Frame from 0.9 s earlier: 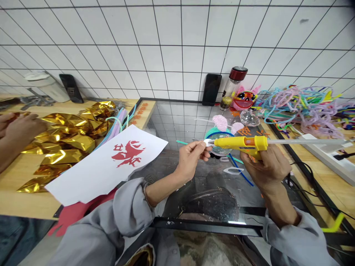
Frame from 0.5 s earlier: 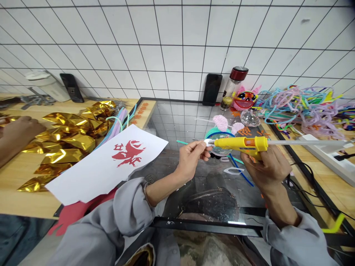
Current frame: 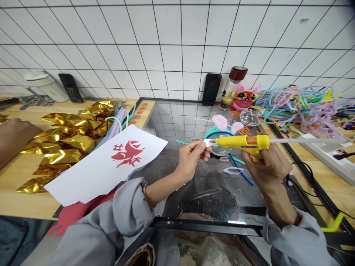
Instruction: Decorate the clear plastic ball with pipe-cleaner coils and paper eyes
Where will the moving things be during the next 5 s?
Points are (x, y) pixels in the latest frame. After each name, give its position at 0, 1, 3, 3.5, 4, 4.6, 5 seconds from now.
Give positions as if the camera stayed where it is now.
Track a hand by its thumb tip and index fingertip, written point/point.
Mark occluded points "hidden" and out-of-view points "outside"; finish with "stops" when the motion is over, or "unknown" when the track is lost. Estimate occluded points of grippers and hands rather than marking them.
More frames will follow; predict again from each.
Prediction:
yellow hot glue gun: (248, 143) (250, 143) hidden (256, 139) stops
small white paper eye: (209, 143) (209, 143) (212, 144) (217, 150) (227, 157) (236, 163) (241, 152)
left hand: (207, 143)/(209, 146) (207, 143)/(209, 147) (209, 145)/(211, 147) (216, 152)/(215, 152) (229, 159)/(225, 161) (237, 164)/(231, 168) (239, 166)/(230, 164)

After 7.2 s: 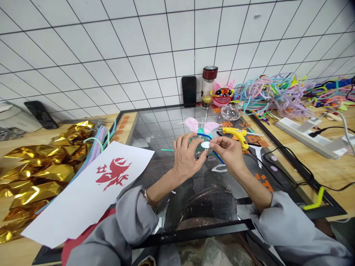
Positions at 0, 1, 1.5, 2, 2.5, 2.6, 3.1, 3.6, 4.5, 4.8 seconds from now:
left hand: (205, 151)/(202, 142) (204, 147)/(201, 138) (204, 148)/(201, 138) (204, 148)/(201, 139) (204, 148)/(202, 139) (204, 148)/(202, 140) (204, 149)/(202, 140) (189, 139)/(195, 132) (202, 144)/(197, 137) (201, 145)/(197, 136)

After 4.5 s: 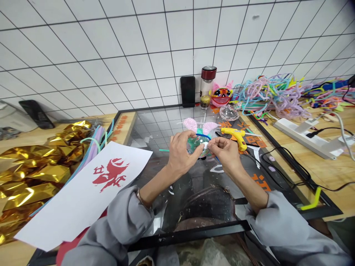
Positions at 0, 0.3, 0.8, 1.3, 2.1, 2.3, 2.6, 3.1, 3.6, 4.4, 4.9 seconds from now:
left hand: (200, 145)/(196, 137) (199, 145)/(195, 137) (199, 145)/(197, 137) (188, 139)/(191, 133) (195, 143)/(188, 130) (195, 143)/(189, 132) (196, 144)/(189, 132) (194, 147)/(190, 132) (193, 149)/(189, 133) (195, 148)/(192, 133) (192, 145)/(188, 142)
right hand: (207, 145)/(209, 146) (208, 145)/(209, 145) (212, 149)/(205, 147) (211, 150)/(204, 145) (212, 150)/(205, 145) (212, 150)/(203, 144) (211, 150)/(204, 141) (210, 150)/(205, 141) (211, 149)/(207, 142) (206, 149)/(199, 144) (205, 149)/(199, 144)

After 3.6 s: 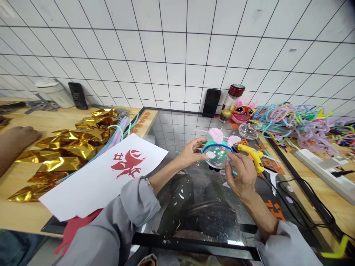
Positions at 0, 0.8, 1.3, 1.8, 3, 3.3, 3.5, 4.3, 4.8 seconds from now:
left hand: (210, 158)/(208, 141) (212, 157)/(211, 143) (210, 155)/(206, 150) (211, 156)/(208, 156) (210, 152)/(208, 155) (209, 152)/(208, 155) (209, 152)/(207, 154) (210, 156)/(215, 153) (212, 161)/(218, 155)
right hand: (228, 162)/(226, 155) (223, 162)/(218, 155) (223, 161)/(218, 155) (222, 161)/(219, 155) (225, 162)/(216, 156) (225, 162)/(216, 158) (225, 162)/(216, 158) (226, 162)/(217, 155) (232, 161)/(229, 150)

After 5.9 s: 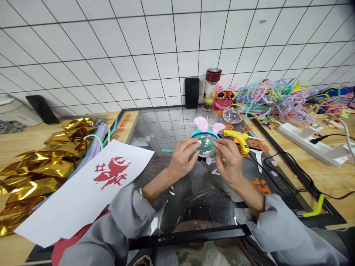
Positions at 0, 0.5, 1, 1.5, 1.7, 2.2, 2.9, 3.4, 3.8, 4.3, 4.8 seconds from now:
right hand: (220, 151)/(211, 142) (214, 152)/(201, 144) stops

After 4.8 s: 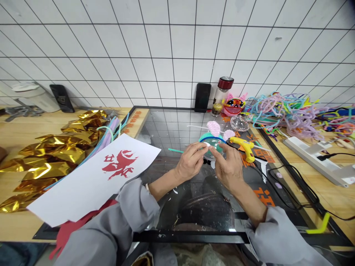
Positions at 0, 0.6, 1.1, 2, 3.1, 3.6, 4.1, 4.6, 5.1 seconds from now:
small white paper eye: (213, 165) (213, 165) (213, 165) (213, 165) (213, 165) (214, 163) (224, 166) (219, 172) (220, 170)
left hand: (201, 156)/(211, 149) (201, 157)/(210, 150) (203, 152)/(207, 147) (206, 149)/(208, 142) (205, 150)/(206, 143) (203, 151)/(205, 144) (208, 159)/(209, 159) (217, 169)/(215, 171) (216, 168)/(215, 171)
right hand: (219, 157)/(210, 147) (220, 157)/(210, 147) (219, 157)/(211, 147) (226, 155)/(222, 140) (213, 165)/(217, 166) (215, 165)/(217, 168) (226, 165)/(225, 174) (219, 171)/(219, 178) (239, 147)/(249, 150)

